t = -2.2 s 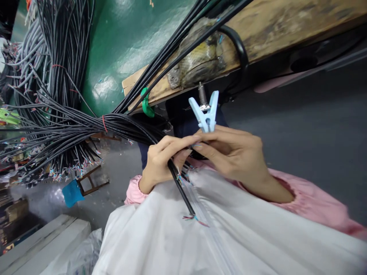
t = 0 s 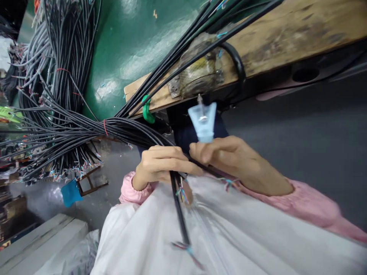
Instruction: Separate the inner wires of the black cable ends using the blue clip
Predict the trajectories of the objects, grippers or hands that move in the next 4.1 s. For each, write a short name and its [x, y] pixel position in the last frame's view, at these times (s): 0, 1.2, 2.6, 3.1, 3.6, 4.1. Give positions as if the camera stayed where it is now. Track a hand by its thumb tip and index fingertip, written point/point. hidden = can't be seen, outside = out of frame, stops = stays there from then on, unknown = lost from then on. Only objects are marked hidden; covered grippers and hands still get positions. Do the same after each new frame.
left hand: [195, 193]/[204, 175] [185, 154]/[182, 156] [188, 148]/[189, 151] [209, 164]/[194, 161] [211, 154]/[195, 157] [216, 155]/[198, 156]
right hand: [211, 154]/[201, 165] [189, 151]/[189, 150] [189, 140]/[190, 149] [204, 143]/[203, 152] [204, 107]/[189, 128] unknown

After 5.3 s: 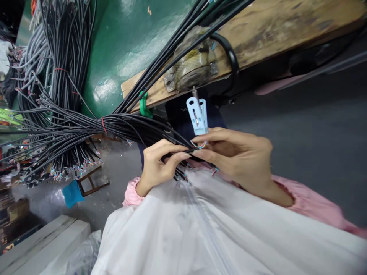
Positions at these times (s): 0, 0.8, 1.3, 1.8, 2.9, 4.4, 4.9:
black cable with foil-wrapped end: [186, 52] [186, 52] [186, 52] [186, 52] [186, 52] [198, 170] [190, 153]
left hand: [194, 154]/[192, 154] [197, 150]/[191, 157] [193, 151]/[198, 137] [190, 150]/[195, 158] [205, 171]/[215, 173] [203, 172]/[209, 165] [192, 150]/[196, 150]
right hand: [187, 148]/[192, 149] [194, 141]/[195, 148] [195, 141]/[194, 147] unknown

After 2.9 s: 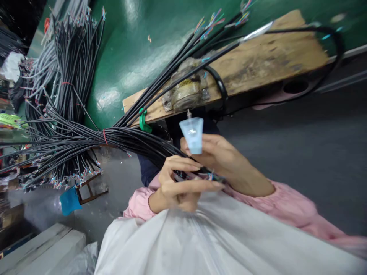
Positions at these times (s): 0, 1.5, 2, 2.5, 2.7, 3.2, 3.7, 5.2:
bundle of black cables with red tie: [111, 137] [105, 141] [108, 141] [110, 139] [111, 139] [112, 139] [111, 140] [120, 141]
black cable with foil-wrapped end: [182, 78] [194, 187] [187, 169] [186, 159] [189, 160] [190, 160] [188, 159] [205, 162]
left hand: [201, 189]/[212, 190] [198, 191]/[204, 184] [188, 168]/[193, 167] [188, 163]/[187, 161] [191, 163]/[188, 162] [195, 163]/[191, 163] [188, 163]/[189, 166] [192, 172]/[198, 164]

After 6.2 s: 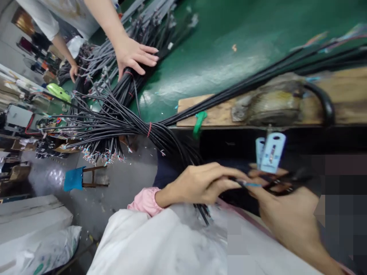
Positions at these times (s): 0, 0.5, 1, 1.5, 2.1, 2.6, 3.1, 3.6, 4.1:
bundle of black cables with red tie: [154, 133] [159, 126] [161, 127] [156, 122] [155, 124] [158, 125] [157, 124] [153, 126] [153, 129]
black thread snips: hidden [314, 205] [326, 207] [329, 191] [328, 216] [330, 221] [327, 217] [307, 207] [295, 204]
black cable with foil-wrapped end: [241, 183] [244, 175] [251, 176] [250, 179] [254, 183] [256, 185] [256, 183] [248, 175] [246, 187]
left hand: [242, 187]/[241, 180] [267, 186]/[244, 179] [271, 188]/[245, 180] [256, 183]/[247, 182] [264, 181]/[251, 187] [268, 182]/[254, 187] [267, 181]/[251, 186] [254, 179]/[250, 179] [263, 197]/[237, 192]

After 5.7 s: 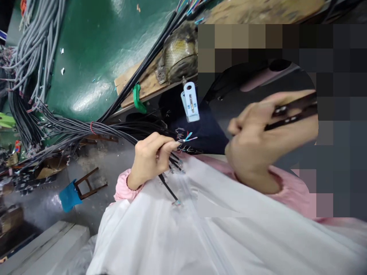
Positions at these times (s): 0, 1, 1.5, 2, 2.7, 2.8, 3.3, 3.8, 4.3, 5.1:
bundle of black cables with red tie: [98, 128] [103, 131] [102, 121] [96, 119] [96, 118] [96, 118] [96, 118] [98, 116] [98, 116] [96, 120]
black thread snips: [292, 112] [257, 145] [242, 159] [258, 144] [256, 158] [253, 158] [232, 130] [242, 150] [234, 150] [221, 149]
left hand: [179, 141]/[176, 149] [78, 143]/[87, 140] [77, 114]/[65, 121] [196, 157]/[196, 144] [201, 143]/[197, 142] [201, 141]/[197, 142] [194, 140]/[189, 150] [195, 137]/[191, 145] [198, 138]/[192, 142] [188, 139]/[184, 145]

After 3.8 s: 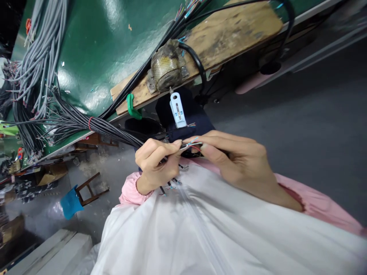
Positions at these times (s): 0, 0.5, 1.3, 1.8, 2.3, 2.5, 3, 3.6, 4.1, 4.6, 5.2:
black thread snips: [227, 154] [219, 153] [208, 153] [197, 136] [199, 133] [201, 146] [261, 123] [224, 148] [218, 135] [225, 138] [209, 133]
left hand: [184, 142]/[182, 150] [187, 143]/[182, 147] [178, 144]/[176, 150] [184, 149]/[182, 149] [181, 145]/[178, 148] [178, 142]/[174, 147] [177, 147]/[171, 152] [183, 146]/[176, 150] stops
right hand: [194, 145]/[180, 149] [194, 145]/[181, 148] [184, 150]/[183, 148] [184, 146]/[187, 152] [179, 140]/[184, 147] [182, 134]/[189, 142] [217, 112]/[216, 118] [190, 139]/[186, 146] [185, 141]/[177, 140] [185, 142]/[185, 147] [184, 145]/[179, 144]

